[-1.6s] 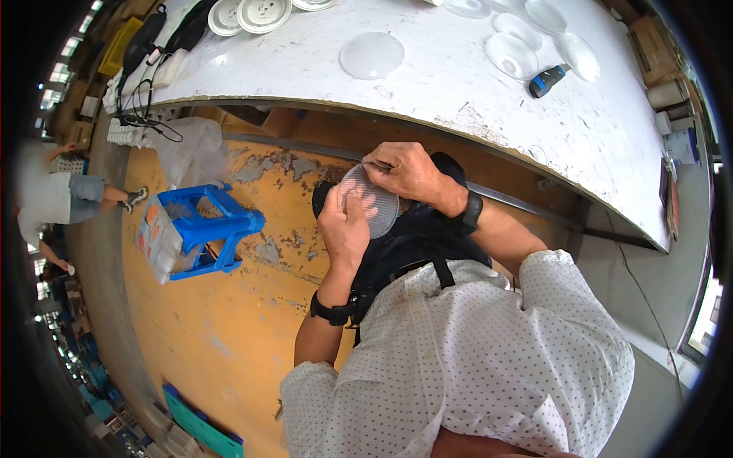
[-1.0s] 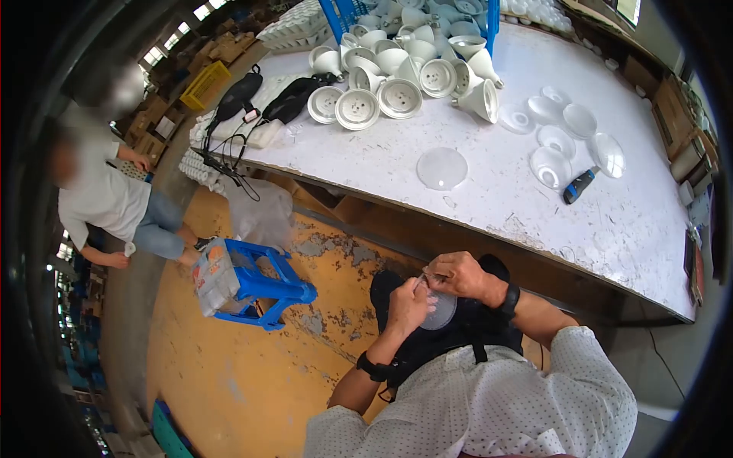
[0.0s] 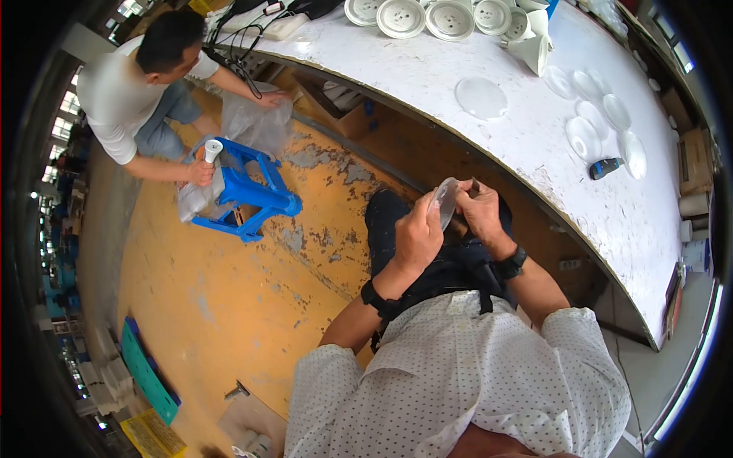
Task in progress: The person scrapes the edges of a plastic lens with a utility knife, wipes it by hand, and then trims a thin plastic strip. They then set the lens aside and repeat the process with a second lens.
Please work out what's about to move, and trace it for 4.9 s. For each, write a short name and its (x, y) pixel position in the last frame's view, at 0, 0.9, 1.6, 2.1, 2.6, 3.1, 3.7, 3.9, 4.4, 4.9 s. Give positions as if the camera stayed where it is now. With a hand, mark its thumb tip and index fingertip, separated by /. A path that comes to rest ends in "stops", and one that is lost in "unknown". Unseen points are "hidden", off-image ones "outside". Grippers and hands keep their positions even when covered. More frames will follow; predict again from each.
clear round textured plastic lens: (443, 204) (432, 211) (443, 214) (448, 195) (446, 217) (447, 218) (446, 195) (446, 197) (456, 215) (449, 190)
utility blade with yellowish taped handle: (472, 189) hidden (461, 186) (470, 178) (471, 195) (458, 191) (463, 175) (466, 176) (462, 186) (474, 171)
left hand: (436, 205)/(432, 190) (423, 196)/(426, 189) (432, 200)/(432, 199) (439, 192)/(436, 191) (439, 199)/(441, 196) (439, 198)/(439, 199) (437, 188)/(432, 182) (436, 188)/(433, 177) (450, 193)/(446, 198) (440, 184)/(436, 180)
right hand: (455, 190)/(452, 189) (452, 190)/(448, 172) (454, 181)/(455, 175) (460, 176)/(457, 172) (460, 192)/(459, 183) (449, 191)/(448, 182) (450, 171)/(448, 169) (454, 175)/(454, 172) (456, 185)/(455, 177) (461, 170)/(459, 171)

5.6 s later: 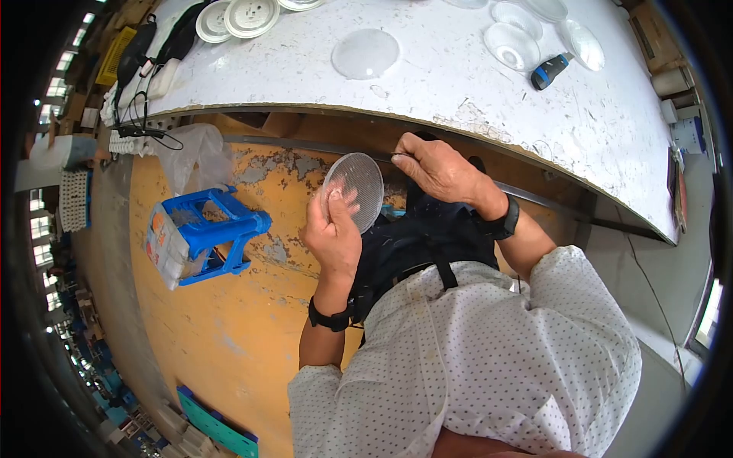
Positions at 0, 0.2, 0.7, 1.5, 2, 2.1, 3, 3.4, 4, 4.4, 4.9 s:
clear round textured plastic lens: (353, 194) (357, 194) (369, 204) (377, 213) (348, 181) (348, 177) (355, 169) (367, 181) (345, 169) (325, 169) (308, 174)
utility blade with yellowish taped handle: (395, 155) (387, 164) (383, 161) (374, 173) hidden hidden hidden hidden hidden hidden (356, 141)
left hand: (334, 193)/(336, 181) (341, 196)/(336, 183) (342, 195)/(334, 176) (355, 197)/(358, 180) (363, 191)/(335, 176) (367, 190)/(343, 174) (366, 184)/(356, 167) (371, 197)/(369, 182) (361, 182)/(344, 166) (332, 179)/(327, 162) (319, 185)/(307, 166)
right hand: (395, 164)/(403, 154) (385, 171)/(394, 163) (383, 168)/(386, 161) (379, 179)/(375, 171) (367, 154)/(363, 149) (369, 149)/(364, 145) (374, 146)/(368, 139) (378, 152)/(371, 148) (366, 146)/(360, 139) (366, 151)/(362, 139) (362, 143)/(359, 143)

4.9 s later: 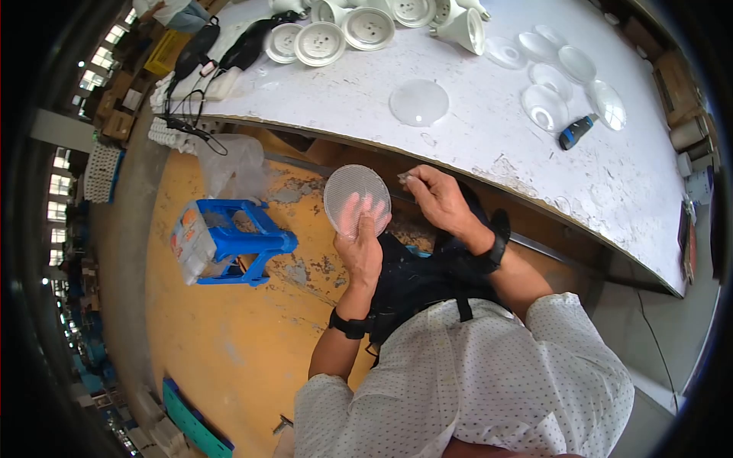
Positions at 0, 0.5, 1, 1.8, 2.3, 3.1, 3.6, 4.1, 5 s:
clear round textured plastic lens: (357, 202) (376, 207) (394, 226) (386, 207) (391, 222) (380, 202) (388, 209) (380, 202) (380, 203)
left hand: (366, 214)/(357, 195) (382, 220)/(371, 200) (401, 238)/(401, 222) (399, 217)/(393, 202) (405, 235)/(409, 228) (393, 211)/(382, 197) (401, 221)/(403, 211) (395, 216)/(389, 204) (389, 214)/(385, 204)
right hand: (410, 182)/(406, 182) (401, 190)/(396, 182) (410, 195)/(405, 187) (410, 186)/(406, 180) (411, 196)/(408, 189) (404, 191)/(399, 185) (408, 186)/(404, 179) (402, 185)/(399, 177) (396, 189)/(392, 184)

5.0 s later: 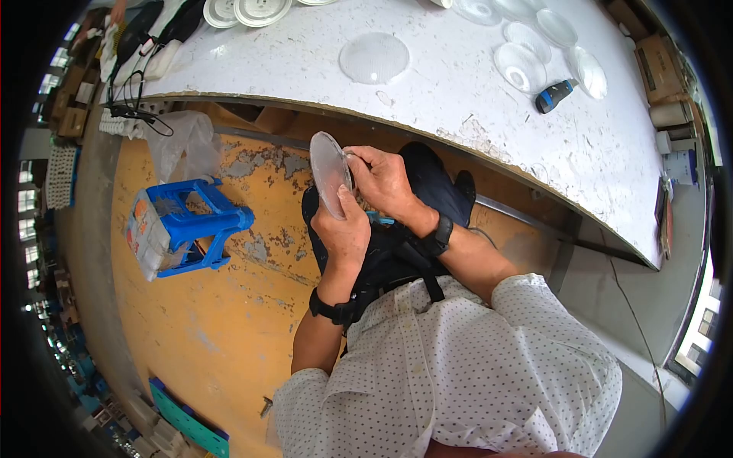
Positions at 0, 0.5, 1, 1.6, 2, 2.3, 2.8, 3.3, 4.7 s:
clear round textured plastic lens: (331, 175) (332, 181) (337, 180) (335, 185) (332, 184) (334, 184) (339, 186) (341, 188) (357, 212)
utility blade with yellowish taped handle: (348, 156) (351, 150) (351, 148) (352, 178) (351, 163) (354, 199) (356, 150) (362, 181) (390, 183)
left hand: (341, 187)/(337, 175) (349, 195)/(346, 182) (345, 197)/(340, 181) (335, 200)/(330, 192) (337, 198)/(332, 190) (339, 198)/(333, 190) (343, 204)/(339, 187) (344, 203)/(337, 192) (334, 207)/(332, 190)
right hand: (349, 157)/(344, 151) (355, 154)/(351, 145) (357, 153)/(351, 144) (357, 184)/(357, 186) (354, 170)/(356, 170) (359, 201)/(359, 206) (361, 157)/(359, 149) (363, 185)/(365, 187) (384, 186)/(377, 170)

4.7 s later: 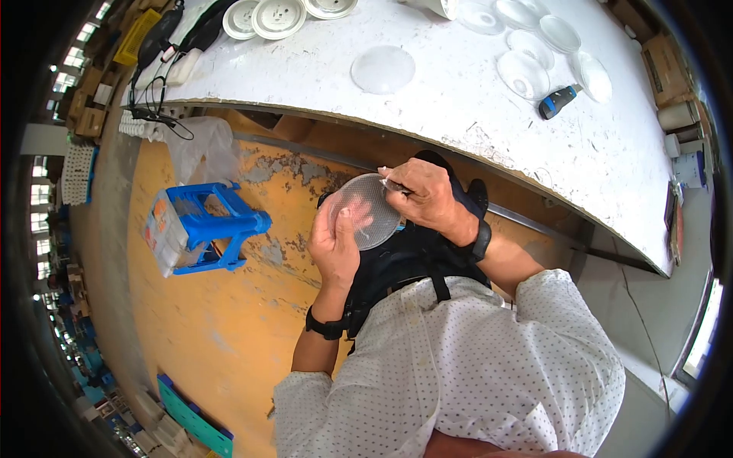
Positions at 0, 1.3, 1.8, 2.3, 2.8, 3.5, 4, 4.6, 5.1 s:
clear round textured plastic lens: (365, 212) (369, 202) (362, 179) (373, 182) (395, 214) (389, 228) (387, 237) (433, 177) (443, 192)
utility blade with yellowish taped handle: (395, 185) (401, 175) (467, 101) stops
left hand: (344, 207)/(343, 192) (349, 196)/(350, 185) (347, 191)/(343, 178) (372, 205)/(375, 199) (406, 241)/(400, 243) (383, 242)/(388, 241) (374, 210)/(382, 220) (416, 208)/(413, 201) (431, 201)/(432, 203)
right hand: (391, 189)/(385, 174) (394, 176)/(385, 162) (455, 109)/(463, 83) (395, 189)/(389, 173) (395, 265)/(390, 158) (384, 259)/(377, 185) (398, 254)/(370, 218) (415, 221)/(453, 141) (424, 232)/(456, 146)

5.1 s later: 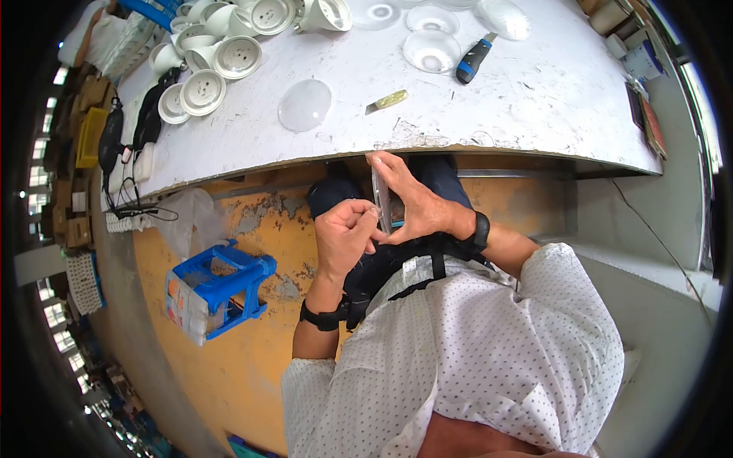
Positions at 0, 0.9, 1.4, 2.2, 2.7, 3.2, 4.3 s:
clear round textured plastic lens: (381, 198) (384, 246) (386, 220) (393, 214) (389, 224) (390, 225) (392, 218)
left hand: (372, 210)/(376, 210) (362, 222)/(368, 227) (388, 241)/(383, 231) (391, 234)/(393, 233) (377, 222)/(385, 222) (380, 228)/(381, 227) (390, 232)/(390, 233)
right hand: (383, 234)/(373, 158) (402, 260)/(365, 246) (393, 243)/(376, 210) (394, 255)/(381, 172) (397, 253)/(375, 200) (398, 245)/(376, 205) (398, 248)/(379, 178)

